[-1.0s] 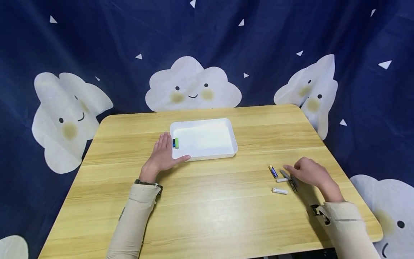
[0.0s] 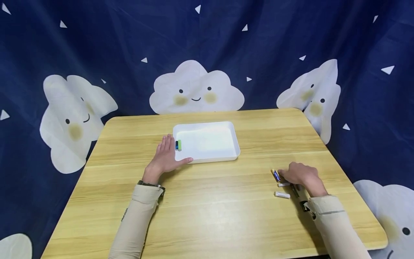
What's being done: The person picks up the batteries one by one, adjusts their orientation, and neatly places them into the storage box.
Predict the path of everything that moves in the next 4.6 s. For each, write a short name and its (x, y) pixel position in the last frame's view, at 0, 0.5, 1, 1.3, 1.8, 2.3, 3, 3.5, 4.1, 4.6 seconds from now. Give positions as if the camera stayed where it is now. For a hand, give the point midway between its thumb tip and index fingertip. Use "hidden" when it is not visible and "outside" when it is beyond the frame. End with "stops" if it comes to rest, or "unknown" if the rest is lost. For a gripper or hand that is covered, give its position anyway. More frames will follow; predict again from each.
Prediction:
slim white battery: hidden hidden hidden (277, 156) (255, 138) (230, 129) (196, 134) (187, 142) (182, 146) (182, 146)
blue and gold battery: (276, 175) (275, 175) (268, 179) (263, 181) (257, 184) (252, 187) stops
right hand: (286, 176) (283, 176) (281, 173) (273, 161) (253, 139) (229, 130) (194, 135) (185, 142) (180, 147) (179, 147)

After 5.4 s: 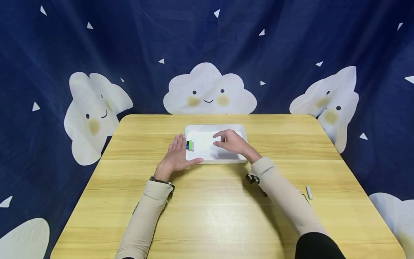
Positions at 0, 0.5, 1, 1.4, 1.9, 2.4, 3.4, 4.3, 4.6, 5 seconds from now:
blue and gold battery: (263, 190) (263, 190) (263, 190) (263, 190) (263, 190) (263, 187) (265, 183) (241, 151) (232, 143) (221, 137)
right hand: (212, 141) (245, 148) (265, 172) (268, 184) (263, 188) (263, 191) (264, 189) (239, 153) (229, 145) (218, 139)

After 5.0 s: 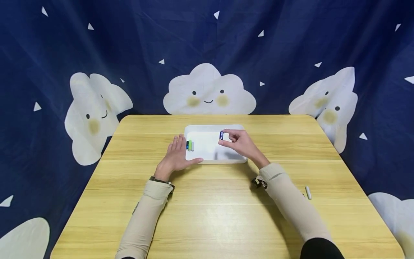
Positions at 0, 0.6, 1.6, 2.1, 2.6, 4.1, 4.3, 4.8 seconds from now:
blue and gold battery: (221, 137) (204, 139) (197, 146) stops
right hand: (218, 139) (201, 140) (194, 150) (192, 148) (192, 148) (238, 140) (253, 142) (288, 155)

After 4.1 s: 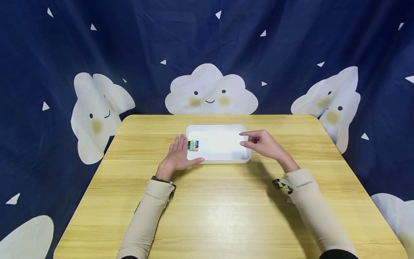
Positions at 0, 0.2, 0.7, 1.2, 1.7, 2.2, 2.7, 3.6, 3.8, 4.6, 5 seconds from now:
thick white battery: (294, 202) (294, 202) (294, 202) (294, 202) (294, 202) (293, 201) (292, 201) (283, 193) (278, 183) (258, 155) (242, 147)
right hand: (239, 140) (254, 142) (290, 155) (298, 176) (297, 201) (294, 205) (292, 206) (283, 200) (278, 190) (257, 159) (242, 151)

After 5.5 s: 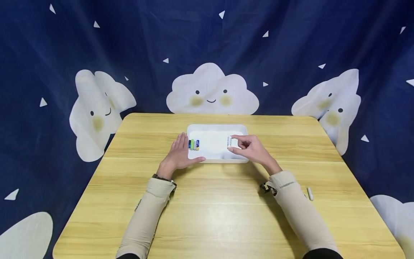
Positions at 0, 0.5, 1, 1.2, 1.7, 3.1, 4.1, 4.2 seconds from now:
thick white battery: (229, 142) (219, 137) (209, 139) (206, 140) (203, 144) stops
right hand: (228, 146) (217, 140) (207, 141) (205, 142) (202, 145) (199, 146) (206, 137) (208, 137)

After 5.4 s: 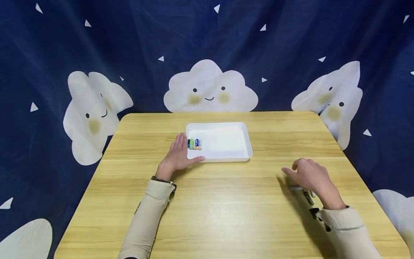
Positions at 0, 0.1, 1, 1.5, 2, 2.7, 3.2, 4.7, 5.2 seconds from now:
slim white battery: (296, 189) (296, 189) (297, 187) (295, 186) (289, 178) (276, 159) (266, 150) (215, 138) (208, 143)
right hand: (288, 174) (292, 179) (297, 193) (298, 191) (289, 182) (275, 163) (265, 153) (214, 140) (207, 145)

